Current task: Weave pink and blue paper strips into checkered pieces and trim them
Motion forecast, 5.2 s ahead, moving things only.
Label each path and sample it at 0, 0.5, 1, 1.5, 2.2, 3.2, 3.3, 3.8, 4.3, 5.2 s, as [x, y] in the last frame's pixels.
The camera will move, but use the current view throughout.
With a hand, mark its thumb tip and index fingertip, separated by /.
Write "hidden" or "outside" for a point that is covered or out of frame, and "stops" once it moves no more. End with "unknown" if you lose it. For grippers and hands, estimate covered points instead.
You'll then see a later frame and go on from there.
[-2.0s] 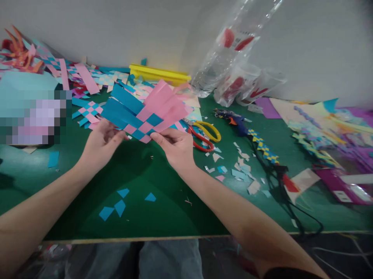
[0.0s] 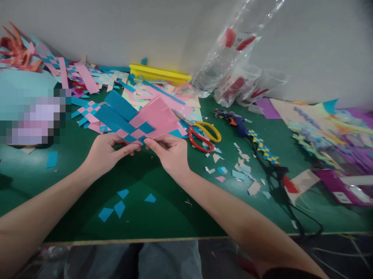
pink and blue woven paper piece: [138, 127] [138, 128] [136, 132] [136, 135] [141, 129] [140, 134] [140, 135] [138, 134] [139, 138] [139, 145]
left hand: [139, 145]/[134, 151] [142, 148]/[134, 165] [140, 148]/[135, 163] [141, 151]/[135, 164] [140, 147]/[134, 155] [125, 137]/[124, 138] [125, 138]/[125, 139] [131, 141]/[130, 142] [136, 146]/[133, 138] [132, 143]/[134, 143]
right hand: [143, 141]/[145, 146] [144, 143]/[143, 147] [144, 145]/[140, 148] [144, 145]/[140, 146] [141, 147]/[141, 145] [147, 140]/[146, 136] [147, 140]/[146, 135] [145, 143]/[146, 130] [146, 141]/[148, 139] [138, 150]/[140, 147]

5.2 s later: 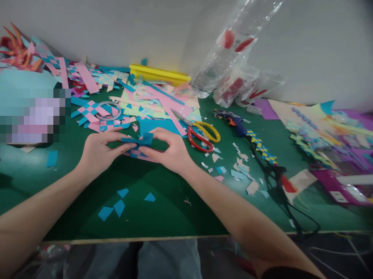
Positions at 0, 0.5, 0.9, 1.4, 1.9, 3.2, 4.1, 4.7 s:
pink and blue woven paper piece: [139, 145] [139, 146] [138, 142] [139, 144] [133, 141] [137, 138] [137, 134] [139, 134]
left hand: [132, 143]/[134, 143] [133, 141]/[135, 142] [131, 140]/[131, 145] [135, 147]/[133, 146] [134, 144]/[129, 145] [129, 138]/[127, 133] [128, 138]/[126, 135] [130, 139]/[127, 131]
right hand: [138, 150]/[140, 146] [142, 145]/[141, 145] [140, 151]/[142, 137] [139, 152]/[141, 147] [138, 153]/[139, 147] [145, 142]/[144, 141] [148, 141]/[148, 139] [150, 138]/[150, 138]

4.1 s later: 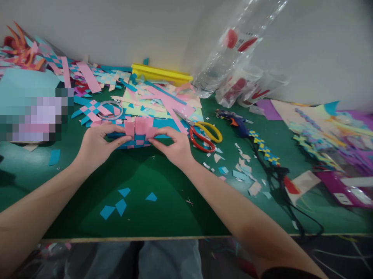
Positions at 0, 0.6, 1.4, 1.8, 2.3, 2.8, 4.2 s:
pink and blue woven paper piece: [139, 133] [140, 133] [141, 135] [141, 135] [151, 116] [143, 127] [143, 135]
left hand: [130, 137]/[128, 134] [132, 139]/[128, 131] [133, 142]/[130, 140] [131, 143]/[130, 140] [132, 138]/[134, 125] [135, 141]/[133, 140] [129, 137]/[130, 140]
right hand: [150, 140]/[150, 138] [152, 138]/[151, 137] [146, 141]/[144, 138] [144, 144]/[143, 140] [152, 132]/[153, 131] [149, 137]/[150, 134] [151, 136]/[149, 138]

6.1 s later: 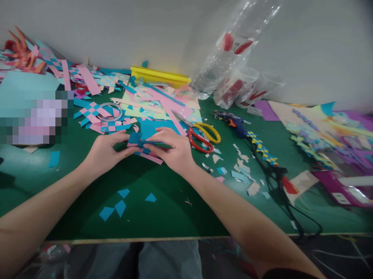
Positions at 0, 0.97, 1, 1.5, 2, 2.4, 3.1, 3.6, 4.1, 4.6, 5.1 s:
pink and blue woven paper piece: [140, 146] [140, 136] [140, 136] [140, 136] [140, 137] [139, 136] [135, 145] [135, 147] [126, 134] [141, 132] [138, 140]
left hand: [138, 149]/[138, 144] [128, 136]/[129, 140] [128, 137]/[129, 140] [128, 136]/[126, 142] [129, 137]/[129, 136] [129, 137]/[127, 139] [132, 141]/[131, 142] [131, 142]/[131, 141] [121, 127]/[119, 127] [127, 134]/[126, 127] [132, 143]/[132, 140]
right hand: [145, 145]/[143, 145] [147, 141]/[146, 141] [147, 141]/[146, 141] [148, 139]/[149, 136] [150, 139]/[149, 139] [149, 139]/[148, 137] [145, 145]/[143, 146] [143, 148]/[142, 144] [139, 150]/[139, 138] [153, 134]/[152, 133] [147, 143]/[143, 142]

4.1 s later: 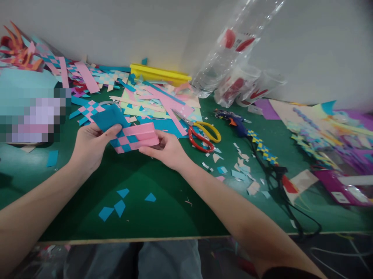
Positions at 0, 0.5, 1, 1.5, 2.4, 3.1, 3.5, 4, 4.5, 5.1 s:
pink and blue woven paper piece: [125, 133] [140, 131] [137, 139] [137, 138] [137, 137] [137, 140] [140, 135] [141, 130] [139, 127] [140, 133]
left hand: [120, 127]/[118, 126] [126, 133]/[125, 127] [131, 143]/[131, 139] [128, 142]/[129, 139] [129, 141]/[128, 141] [129, 142]/[127, 142] [124, 133]/[125, 120] [138, 146]/[137, 145] [127, 137]/[125, 140] [128, 140]/[126, 140]
right hand: [139, 150]/[139, 137] [152, 133]/[152, 132] [146, 143]/[142, 142] [145, 144]/[143, 134] [148, 142]/[145, 140] [142, 147]/[144, 137] [146, 139]/[145, 137] [149, 135]/[150, 135] [150, 135]/[150, 128] [151, 137]/[153, 135]

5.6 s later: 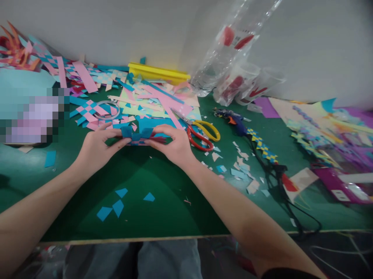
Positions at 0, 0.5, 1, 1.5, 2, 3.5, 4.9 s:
pink and blue woven paper piece: [138, 136] [138, 137] [137, 136] [137, 137] [135, 144] [136, 139] [138, 142]
left hand: [127, 139]/[127, 139] [128, 138]/[128, 141] [128, 138]/[128, 142] [129, 141]/[127, 145] [131, 142]/[128, 147] [128, 140]/[128, 139] [131, 143]/[130, 143]
right hand: [145, 142]/[145, 135] [146, 139]/[145, 138] [145, 139]/[144, 138] [145, 140]/[145, 138] [142, 145]/[141, 142] [145, 142]/[144, 142] [139, 147]/[138, 142]

